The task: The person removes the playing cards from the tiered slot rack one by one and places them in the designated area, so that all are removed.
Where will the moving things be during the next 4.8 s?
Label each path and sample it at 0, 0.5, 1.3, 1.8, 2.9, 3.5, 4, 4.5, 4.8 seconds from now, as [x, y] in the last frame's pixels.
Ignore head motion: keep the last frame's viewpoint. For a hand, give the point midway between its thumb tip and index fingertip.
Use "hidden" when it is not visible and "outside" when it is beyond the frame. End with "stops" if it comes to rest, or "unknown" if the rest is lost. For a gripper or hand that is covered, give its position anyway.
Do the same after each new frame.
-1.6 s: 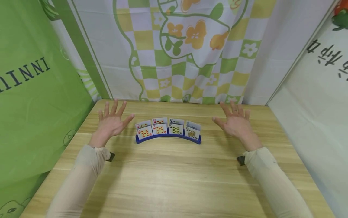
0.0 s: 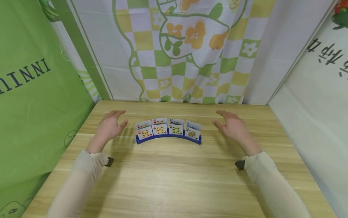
left hand: [129, 116] [129, 121] [129, 128] [132, 132] [136, 138] [139, 139] stops
right hand: [217, 115] [215, 120] [213, 127] [212, 130] [207, 133] [205, 133] [203, 133] stops

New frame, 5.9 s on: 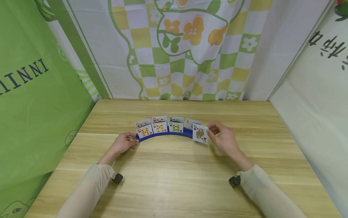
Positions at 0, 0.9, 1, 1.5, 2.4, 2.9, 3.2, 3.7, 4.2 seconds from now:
queen of clubs playing card: [200, 134] [209, 133] [211, 133] [215, 127] [211, 123] [211, 125] [211, 126] [209, 129] [209, 129]
right hand: [209, 129] [219, 128] [220, 127] [224, 121] [219, 116] [218, 118] [217, 120] stops

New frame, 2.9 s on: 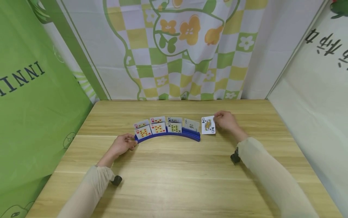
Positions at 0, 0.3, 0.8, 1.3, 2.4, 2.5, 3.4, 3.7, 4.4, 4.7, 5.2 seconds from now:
right hand: [216, 118] [216, 120] [217, 122] [218, 121] [215, 121] [214, 121] [206, 122] [205, 123] [202, 123] stops

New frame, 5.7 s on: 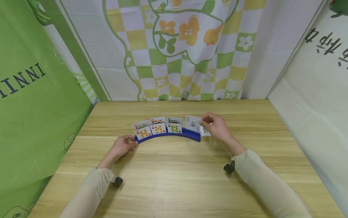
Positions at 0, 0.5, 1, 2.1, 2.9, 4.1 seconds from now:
joker playing card: [193, 124] [195, 123] [198, 122] [206, 122] [213, 122] [217, 126]
right hand: [202, 121] [204, 118] [207, 117] [214, 114] [221, 114] [225, 118]

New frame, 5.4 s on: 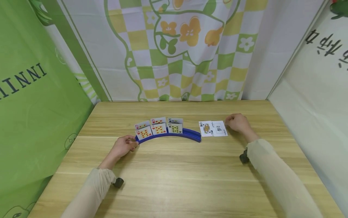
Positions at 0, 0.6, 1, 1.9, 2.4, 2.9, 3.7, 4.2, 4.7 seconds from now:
right hand: [227, 121] [225, 120] [222, 120] [215, 122] [211, 123] [206, 125] [201, 126] [197, 128] [194, 128]

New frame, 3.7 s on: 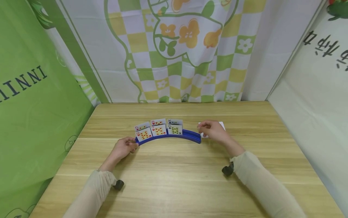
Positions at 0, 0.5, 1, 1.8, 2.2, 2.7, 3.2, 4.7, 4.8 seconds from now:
ten of spades playing card: [175, 130] [175, 130] [175, 130] [175, 130] [175, 130] [175, 130] [175, 131] [180, 134] [181, 135]
right hand: [201, 127] [197, 129] [194, 129] [189, 128] [187, 128] [185, 127] [183, 129] [187, 127] [188, 127]

